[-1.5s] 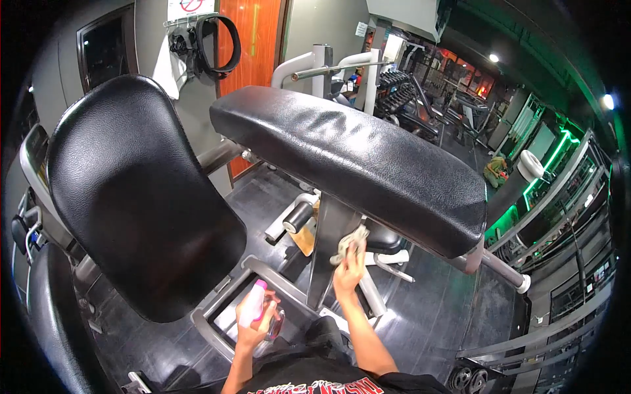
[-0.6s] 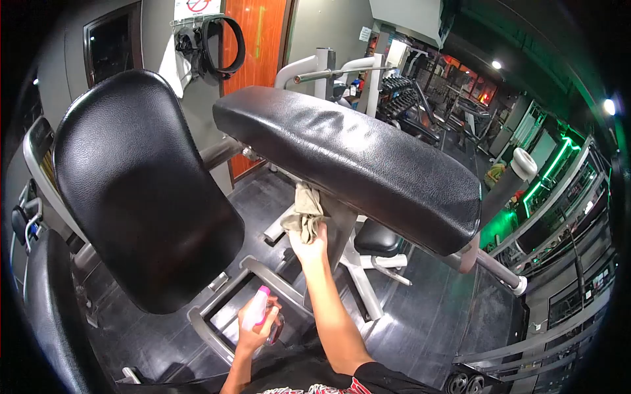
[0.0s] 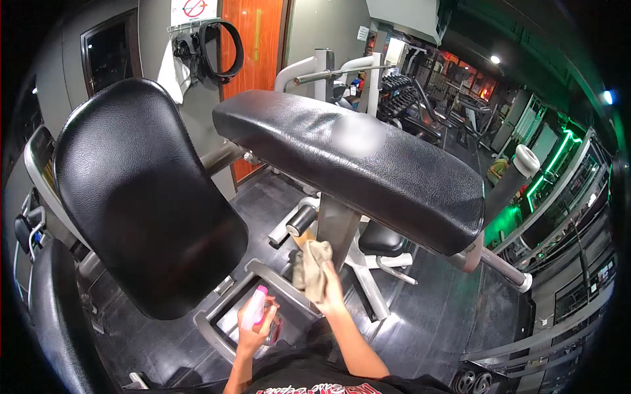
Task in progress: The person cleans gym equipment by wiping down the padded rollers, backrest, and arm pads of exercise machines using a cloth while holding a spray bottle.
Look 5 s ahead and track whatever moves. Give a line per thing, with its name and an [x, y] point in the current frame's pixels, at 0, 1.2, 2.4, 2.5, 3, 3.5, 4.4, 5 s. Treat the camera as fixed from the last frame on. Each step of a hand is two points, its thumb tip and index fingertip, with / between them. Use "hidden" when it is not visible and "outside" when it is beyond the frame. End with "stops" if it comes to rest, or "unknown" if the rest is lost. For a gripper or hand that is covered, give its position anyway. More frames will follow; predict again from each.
spray bottle with pink nozzle: [261, 314] [259, 313] [251, 312] [251, 312] [252, 311] [253, 309] [265, 301] [269, 302]
beige cleaning cloth: [314, 268] [331, 216] [320, 225] [313, 248] [313, 229] [311, 271] [327, 276] [353, 238]
left hand: [274, 308]/[272, 299] [270, 307]/[268, 297] [261, 304]/[259, 296] [260, 304]/[258, 297] [266, 306]/[263, 297] [270, 305]/[266, 296] [281, 298]/[278, 288] [283, 297]/[281, 288]
right hand: [323, 263]/[320, 254] [328, 234]/[321, 227] [312, 243]/[309, 228] [312, 263]/[308, 253] [315, 249]/[308, 237] [312, 286]/[307, 277] [329, 291]/[323, 287] [355, 234]/[364, 223]

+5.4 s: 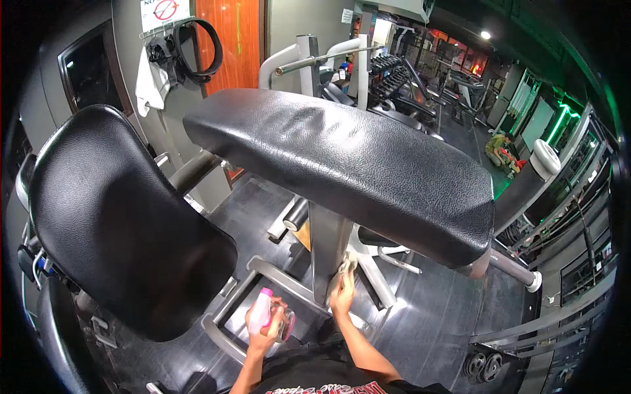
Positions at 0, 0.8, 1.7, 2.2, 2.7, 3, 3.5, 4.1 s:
spray bottle with pink nozzle: [267, 315] [262, 321] [257, 335] [262, 331] [258, 332] [250, 329] [252, 325] [256, 326]
beige cleaning cloth: [346, 268] [339, 271] [329, 242] [302, 240] [307, 223] [304, 244] [309, 219] [312, 255]
left hand: [281, 309]/[279, 300] [274, 315]/[271, 308] [270, 328]/[268, 320] [279, 327]/[276, 318] [274, 327]/[271, 318] [267, 323]/[264, 315] [268, 317]/[264, 309] [272, 318]/[268, 310]
right hand: [342, 277]/[348, 262] [337, 284]/[339, 268] [317, 261]/[309, 248] [302, 263]/[289, 246] [296, 233]/[294, 218] [295, 258]/[298, 249] [307, 242]/[299, 226] [317, 270]/[306, 258]

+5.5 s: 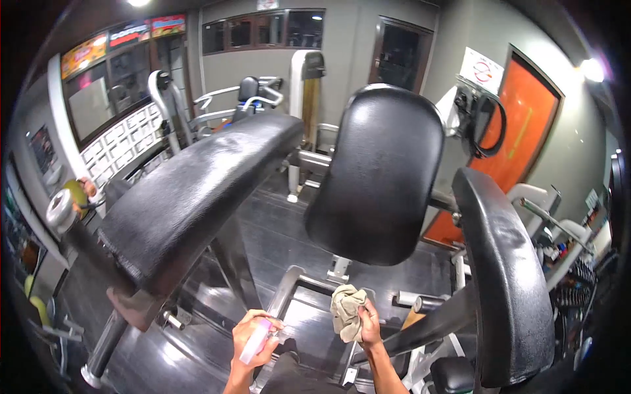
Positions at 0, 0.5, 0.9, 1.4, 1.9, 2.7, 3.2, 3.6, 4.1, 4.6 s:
spray bottle with pink nozzle: [259, 341] [206, 349] [188, 350] [232, 311] [237, 296] [260, 292] [241, 297] [237, 306] [236, 310] [224, 317]
beige cleaning cloth: [347, 311] [334, 293] [322, 272] [321, 267] [317, 210] [110, 221] [261, 114] [268, 107] [112, 186] [196, 147]
left hand: [283, 336]/[274, 332] [224, 342]/[216, 336] [202, 330]/[195, 329] [247, 288]/[241, 288] [256, 278]/[250, 274] [274, 279]/[271, 272] [255, 285]/[251, 277] [250, 295]/[247, 289] [249, 300]/[245, 293] [235, 305]/[230, 297]
right hand: [360, 306]/[354, 295] [346, 287]/[342, 273] [334, 267]/[330, 253] [331, 260]/[322, 249] [330, 213]/[336, 194] [125, 222]/[97, 217] [270, 110]/[261, 105] [269, 110]/[269, 101] [139, 192]/[115, 182] [221, 148]/[198, 140]

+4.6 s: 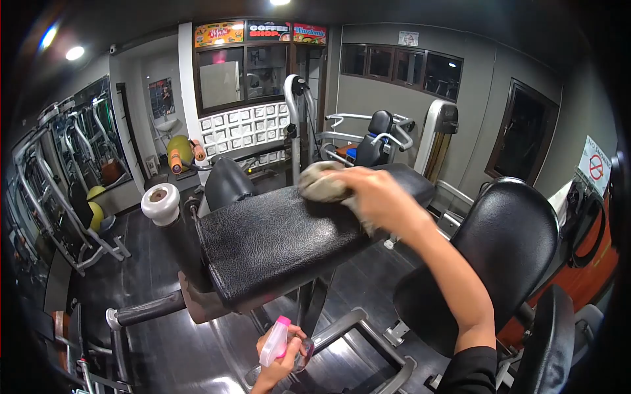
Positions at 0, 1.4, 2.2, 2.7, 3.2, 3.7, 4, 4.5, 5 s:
spray bottle with pink nozzle: [281, 344] [270, 373] [274, 367] [264, 366] [258, 372] [252, 384] stops
beige cleaning cloth: [330, 185] [312, 260] [437, 180] [438, 189] [360, 247] [266, 306] [369, 246] [364, 228] [354, 218]
left hand: [298, 339]/[297, 330] [284, 368]/[282, 360] [285, 361]/[285, 354] [276, 362]/[276, 354] [279, 372]/[280, 364] [273, 385]/[273, 374] stops
right hand: [354, 196]/[334, 179] [319, 286]/[317, 283] [443, 187]/[445, 183] [433, 197]/[444, 185] [349, 267]/[368, 246] [260, 325]/[251, 317] [367, 256]/[373, 246] [365, 250]/[370, 229] [372, 230]/[374, 209]

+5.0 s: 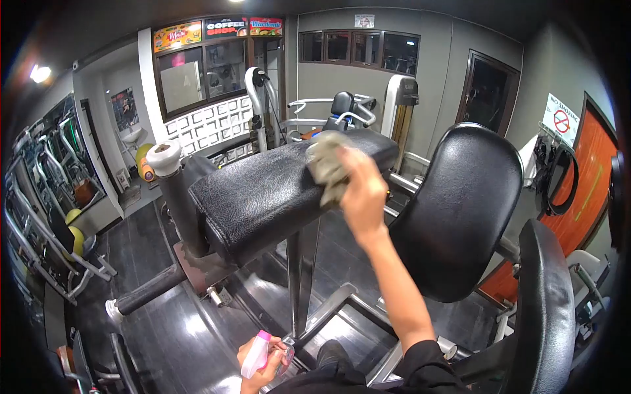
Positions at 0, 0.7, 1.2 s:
spray bottle with pink nozzle: [261, 356] [257, 359] [272, 349]
beige cleaning cloth: [329, 165] [402, 146] [332, 205]
left hand: [279, 351]/[276, 341] [272, 354]/[271, 345] [289, 345]/[289, 336]
right hand: [346, 175]/[346, 154] [401, 151]/[409, 140] [335, 226]/[339, 206]

